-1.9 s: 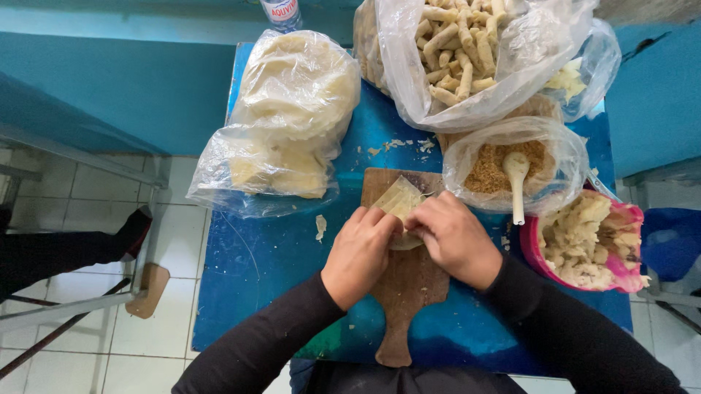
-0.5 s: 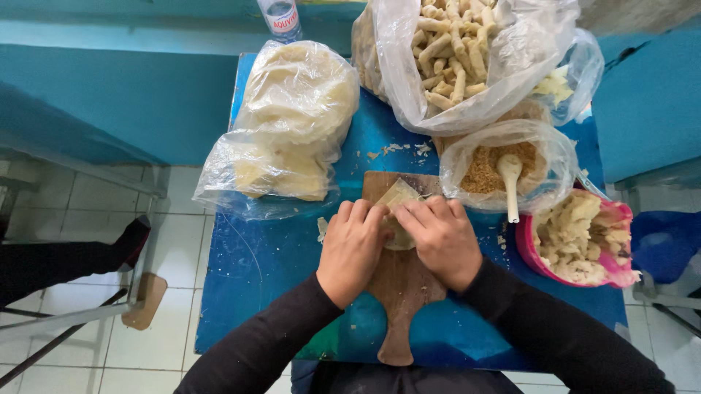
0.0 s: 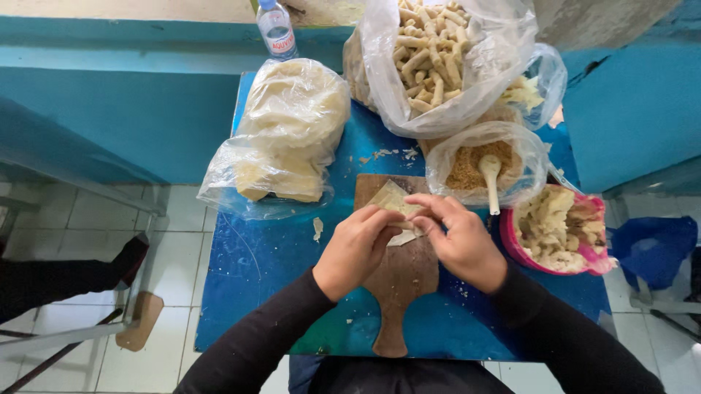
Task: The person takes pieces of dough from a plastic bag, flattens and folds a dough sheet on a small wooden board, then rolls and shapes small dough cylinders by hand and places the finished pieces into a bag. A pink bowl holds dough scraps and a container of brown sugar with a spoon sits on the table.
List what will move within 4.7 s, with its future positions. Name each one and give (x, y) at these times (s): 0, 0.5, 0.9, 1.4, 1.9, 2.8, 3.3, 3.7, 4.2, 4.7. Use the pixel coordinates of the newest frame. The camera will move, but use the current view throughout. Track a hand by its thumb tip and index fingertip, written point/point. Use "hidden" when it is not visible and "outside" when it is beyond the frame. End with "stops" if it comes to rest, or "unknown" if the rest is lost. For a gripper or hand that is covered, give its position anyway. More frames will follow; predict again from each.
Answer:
cream plastic spoon: (491, 180) (491, 180) (491, 180) (491, 180) (491, 180) (516, 153) (517, 160) (437, 208) (412, 225) (499, 167)
thin dough wrapper: (401, 219) (436, 196) (486, 200) (504, 215) (487, 204) hidden hidden hidden hidden hidden
thin dough wrapper: hidden (429, 215) (429, 215) (429, 215) (429, 215) (429, 215) (396, 210) (392, 210) (390, 206) (387, 199)
left hand: (396, 230)/(401, 219) (428, 204)/(432, 188) (477, 201)/(481, 193) (494, 225)/(498, 213) (475, 212)/(482, 202) (414, 200)/(413, 181) (376, 239)/(365, 231) (376, 234)/(364, 226) (375, 232)/(368, 224) (388, 227)/(390, 207)
right hand: (417, 220)/(410, 198) (506, 211)/(494, 187) (507, 218)/(526, 196) (499, 219)/(528, 202) (513, 236)/(493, 212) (528, 150)/(527, 149) (558, 143)/(547, 145) (470, 198)/(459, 197) (447, 242)/(432, 234) (485, 195)/(504, 160)

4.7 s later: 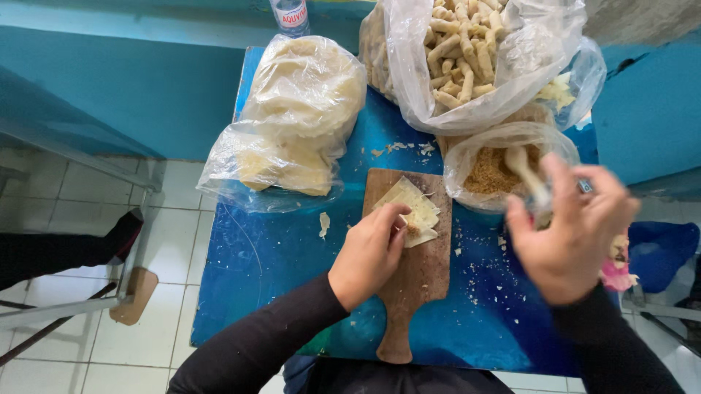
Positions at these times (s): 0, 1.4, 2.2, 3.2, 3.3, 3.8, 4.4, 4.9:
cream plastic spoon: (527, 175) (505, 177) stops
thin dough wrapper: (410, 210) (408, 198) (408, 201) (405, 198) (405, 198) (404, 196) (409, 192) (441, 139)
left hand: (400, 231)/(405, 210) (404, 245)/(404, 229) (390, 223)/(392, 218) (387, 210)/(392, 208) (387, 210)/(390, 207) (385, 203)/(388, 202) (392, 205)/(394, 176) (420, 140)/(427, 115)
right hand: (512, 206)/(539, 172) (419, 230)/(418, 223) (411, 230)/(405, 217) (410, 209)/(407, 203) (411, 209)/(408, 204) (417, 213)/(402, 198) (415, 192)/(411, 175) (517, 227)/(527, 175)

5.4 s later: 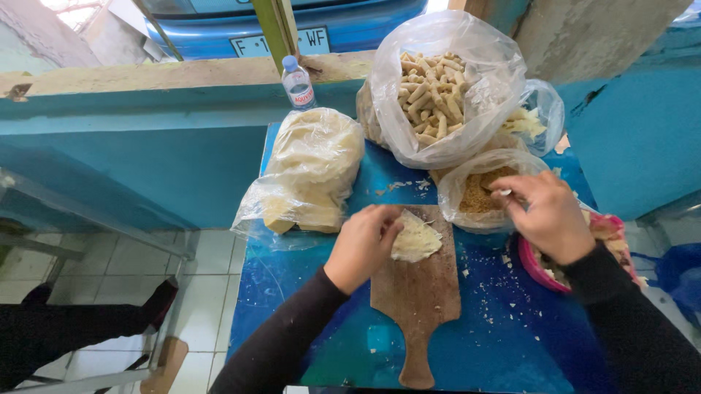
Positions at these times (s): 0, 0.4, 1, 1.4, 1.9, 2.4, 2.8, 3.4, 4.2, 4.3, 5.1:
cream plastic spoon: (501, 192) (509, 181) (509, 187) (428, 235) (496, 191) (499, 197) stops
left hand: (400, 224)/(396, 217) (393, 250)/(384, 241) (393, 248)/(384, 241) (389, 248)/(380, 242) (388, 247)/(383, 243) (387, 250)/(381, 247) (400, 248)/(395, 246) (400, 251)/(408, 235) (404, 238)/(402, 237) (406, 235)/(401, 234) (400, 235)/(400, 231)
right hand: (497, 200)/(496, 187) (515, 177)/(515, 173) (545, 177)/(531, 178) (450, 235)/(442, 230) (497, 209)/(494, 199) (438, 253)/(444, 248) (433, 249)/(438, 245) (423, 250)/(417, 240) (423, 245)/(427, 240) (419, 238)/(426, 237) (418, 232)/(418, 230)

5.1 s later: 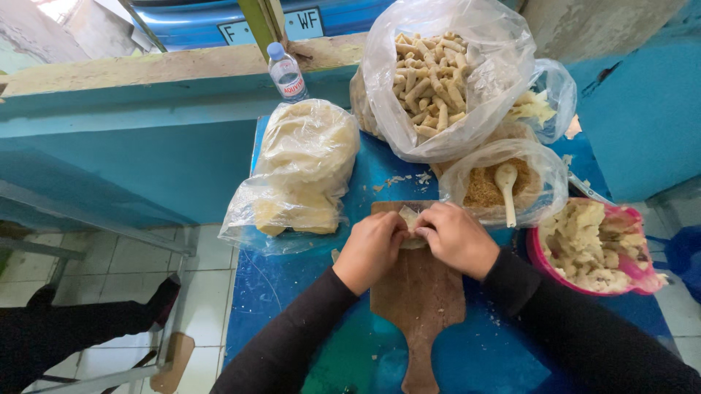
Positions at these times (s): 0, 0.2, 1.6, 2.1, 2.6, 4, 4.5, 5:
cream plastic spoon: (507, 189) (507, 189) (507, 189) (507, 189) (507, 189) (529, 192) (440, 269) (507, 194)
thin dough wrapper: (411, 224) (409, 221) (403, 210) (483, 124) hidden hidden hidden hidden
thin dough wrapper: hidden hidden (405, 233) (420, 231) (427, 234) (428, 276) stops
left hand: (401, 234)/(401, 230) (398, 236)/(406, 230) (391, 230)/(380, 225) (403, 221)/(399, 216) (414, 227)/(418, 216) (406, 277)/(408, 254) (404, 278)/(404, 255) (410, 273)/(408, 247)
right hand: (420, 230)/(420, 227) (423, 228)/(418, 225) (412, 219)/(409, 206) (484, 126)/(499, 109) (529, 238)/(494, 203) (574, 185)/(564, 190) (478, 293)/(467, 277) (528, 209)/(527, 204)

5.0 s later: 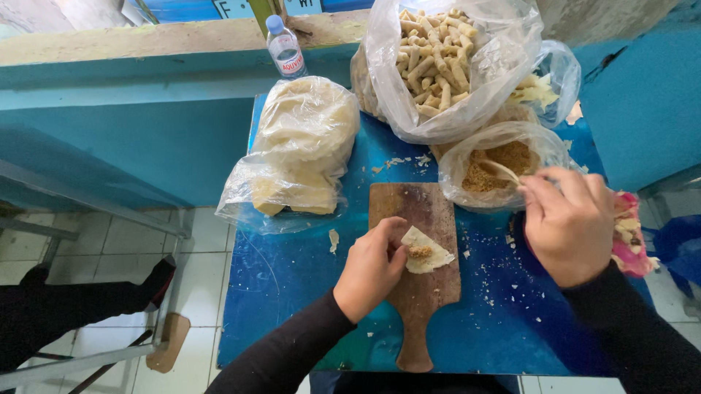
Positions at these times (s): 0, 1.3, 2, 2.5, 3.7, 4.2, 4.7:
thin dough wrapper: (424, 252) (418, 243) (418, 242) (416, 239) (409, 224) (404, 232) hidden
left hand: (405, 248)/(404, 223) (415, 275)/(414, 258) (409, 259)/(412, 250) (403, 245)/(408, 245) (385, 235)/(394, 219) (272, 217)/(270, 205) (257, 197)/(259, 193)
right hand: (524, 186)/(523, 180) (430, 261)/(425, 250) (430, 259)/(424, 246) (428, 246)/(425, 241) (435, 239)/(415, 219) (418, 235)/(416, 224) (408, 175)/(435, 98)

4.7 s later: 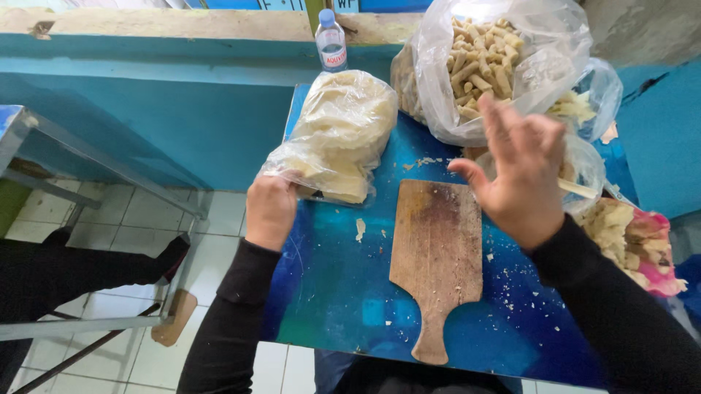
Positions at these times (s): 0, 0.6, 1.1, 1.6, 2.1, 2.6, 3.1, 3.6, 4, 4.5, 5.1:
wedge-shaped stack of dough wrappers: hidden hidden (442, 241) (437, 232) (433, 232) (432, 231) (408, 207) (399, 203) (418, 217) (418, 220) (424, 223)
thin dough wrapper: hidden hidden hidden hidden hidden hidden (491, 175) (437, 204) (440, 200) (440, 200) hidden
thin dough wrapper: hidden hidden hidden hidden hidden hidden hidden hidden (431, 209) (425, 221) (444, 201)
left hand: (294, 179)/(296, 175) (288, 171)/(284, 159) (420, 236)/(419, 226) (380, 244)/(362, 250) (400, 204)/(441, 213) (431, 247)/(431, 210) (401, 224)/(387, 186) (396, 213)/(374, 178) (421, 231)/(400, 185) stops
right hand: (446, 169)/(484, 98) (445, 219)/(449, 175) (435, 256)/(439, 229) (452, 236)/(443, 222) (444, 234)/(453, 213) (444, 247)/(442, 238) (507, 174)/(501, 171) (424, 234)/(433, 210) (445, 215)/(440, 211) (439, 229)/(433, 222) (462, 209)/(456, 205)

